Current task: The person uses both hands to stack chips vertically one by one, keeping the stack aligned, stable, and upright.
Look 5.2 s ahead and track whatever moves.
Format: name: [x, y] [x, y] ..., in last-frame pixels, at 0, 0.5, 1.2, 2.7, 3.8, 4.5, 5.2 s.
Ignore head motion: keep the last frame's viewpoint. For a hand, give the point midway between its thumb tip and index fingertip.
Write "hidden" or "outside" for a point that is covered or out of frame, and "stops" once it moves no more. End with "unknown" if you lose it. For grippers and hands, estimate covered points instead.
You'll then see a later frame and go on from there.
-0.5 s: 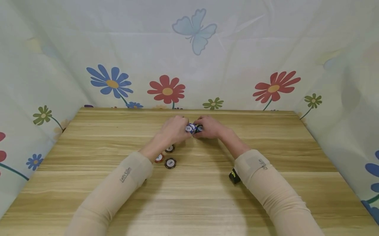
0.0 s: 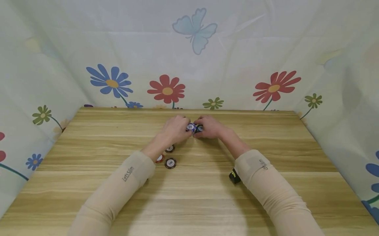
left hand: [192, 129] [193, 129] [195, 130] [191, 129] [176, 160] stops
right hand: [197, 130] [197, 130] [197, 130] [197, 130] [191, 131] [188, 132] [187, 132]

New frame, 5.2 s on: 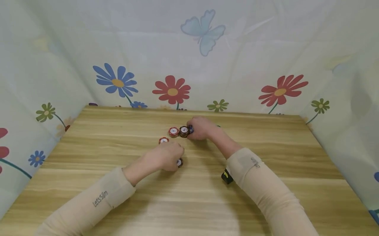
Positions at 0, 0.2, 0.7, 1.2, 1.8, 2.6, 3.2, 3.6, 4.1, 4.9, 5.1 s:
dark brown poker chip: [179, 162] [178, 162] [178, 152] [176, 139] [180, 131] [183, 129] stops
left hand: [179, 162] [178, 163] [179, 153] [179, 141] [182, 133] [186, 129] [186, 132] [187, 132] [184, 133] [176, 148] [177, 148]

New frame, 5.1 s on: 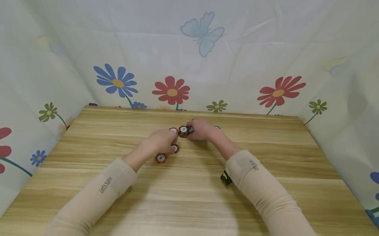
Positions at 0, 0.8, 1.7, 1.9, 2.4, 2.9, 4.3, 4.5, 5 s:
dark brown poker chip: [175, 148] [175, 148] [178, 138] [178, 136] [181, 130] stops
left hand: [176, 148] [175, 149] [179, 140] [180, 137] [183, 133] [183, 131] [186, 131] [186, 131] [179, 136]

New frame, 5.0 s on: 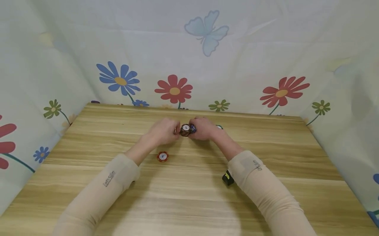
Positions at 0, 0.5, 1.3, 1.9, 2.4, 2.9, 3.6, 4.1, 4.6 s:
red poker chip: [163, 156] [163, 156] [165, 157] [165, 157] [167, 157] [168, 154] [170, 142] [170, 133] [172, 130]
left hand: [181, 134] [171, 150] [168, 155] [167, 156] [167, 157] [170, 157] [172, 144] [173, 135] [175, 133]
right hand: [192, 131] [189, 130] [183, 132] stops

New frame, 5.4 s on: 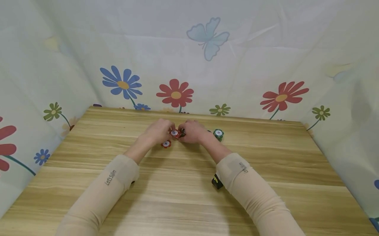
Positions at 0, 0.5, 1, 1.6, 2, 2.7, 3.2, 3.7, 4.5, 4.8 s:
red poker chip: [166, 144] [166, 144] [166, 144] [167, 143] [167, 143] [166, 141] [171, 134] [174, 132] stops
left hand: [177, 134] [178, 135] [178, 133] [169, 144] [168, 143] [167, 144] [174, 137] [177, 134] stops

